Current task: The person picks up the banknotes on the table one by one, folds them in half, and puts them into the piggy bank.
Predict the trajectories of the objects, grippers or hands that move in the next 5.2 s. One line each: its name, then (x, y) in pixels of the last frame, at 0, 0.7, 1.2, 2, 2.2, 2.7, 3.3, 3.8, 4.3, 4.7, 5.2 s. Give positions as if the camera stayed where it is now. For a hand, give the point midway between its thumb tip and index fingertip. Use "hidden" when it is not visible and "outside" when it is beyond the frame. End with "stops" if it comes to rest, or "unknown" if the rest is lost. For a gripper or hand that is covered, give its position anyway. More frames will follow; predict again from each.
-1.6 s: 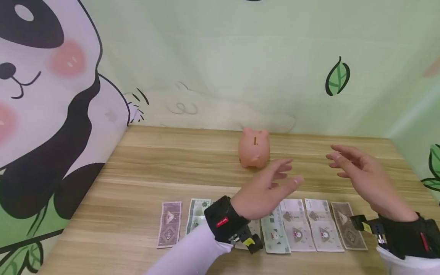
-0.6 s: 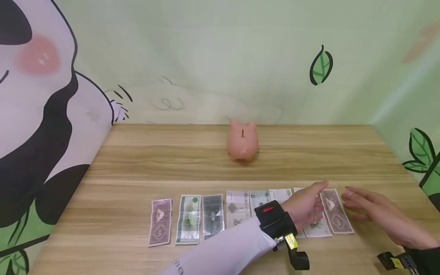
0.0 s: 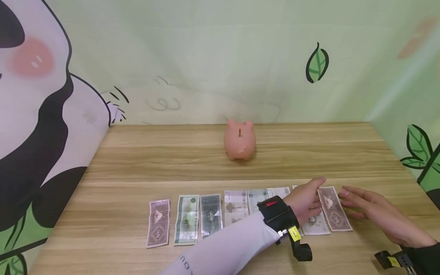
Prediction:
purple-brown banknote: (334, 209) (336, 207) (330, 202) (278, 177) (263, 166) (238, 150) (237, 149) (239, 147) stops
left hand: (315, 180) (315, 178) (307, 175) (260, 162) (247, 155) (226, 148) (227, 149) (229, 149) (228, 146) stops
right hand: (331, 185) (331, 185) (326, 184) (281, 162) (268, 153) (245, 140) (244, 139) (243, 145) stops

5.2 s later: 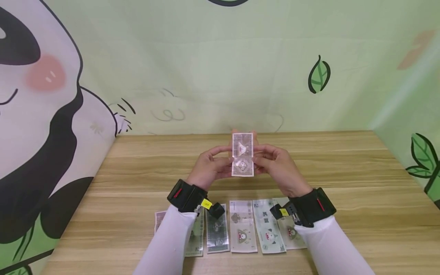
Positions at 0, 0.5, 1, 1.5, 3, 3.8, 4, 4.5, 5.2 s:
purple-brown banknote: (243, 154) (243, 157) (241, 165) (243, 163) (244, 159) (244, 157) (244, 157) (244, 157) (244, 163)

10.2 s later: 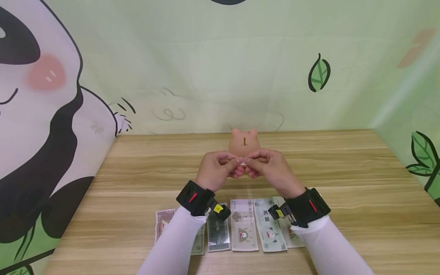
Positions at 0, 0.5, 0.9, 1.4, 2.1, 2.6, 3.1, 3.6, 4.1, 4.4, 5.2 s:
purple-brown banknote: (243, 163) (244, 164) (245, 163) (243, 162) (244, 162) (245, 162) (266, 141) (255, 148) (248, 146) (245, 145) hidden
left hand: (238, 159) (238, 161) (241, 162) (238, 161) (240, 162) (241, 160) (255, 147) (253, 157) (252, 158) stops
right hand: (241, 159) (243, 161) (244, 160) (241, 160) (241, 160) (244, 158) (268, 140) (256, 146) (248, 140) (243, 138) (238, 142)

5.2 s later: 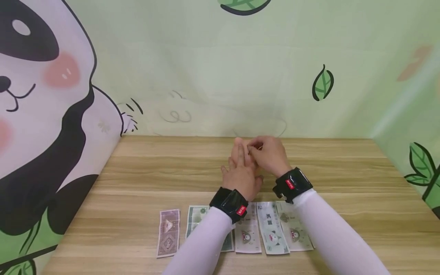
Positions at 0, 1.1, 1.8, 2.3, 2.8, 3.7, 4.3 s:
pale banknote with cartoon print: hidden hidden (320, 225) (320, 225) (320, 225) (320, 225) (329, 216)
left hand: (254, 161) (254, 165) (256, 162) (284, 169) (305, 195) (307, 201) (303, 193)
right hand: (243, 146) (243, 147) (263, 157) (295, 175) (323, 198) (325, 207) (326, 200)

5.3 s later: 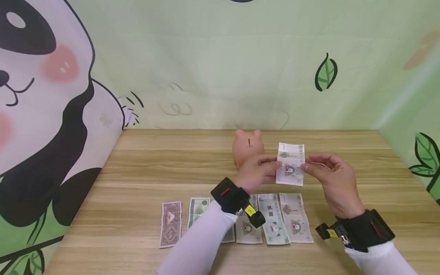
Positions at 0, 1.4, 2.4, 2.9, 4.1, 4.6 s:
pale banknote with cartoon print: (291, 163) (247, 139) (249, 147) stops
left hand: (274, 160) (235, 144) stops
right hand: (296, 160) (254, 139) (252, 143) stops

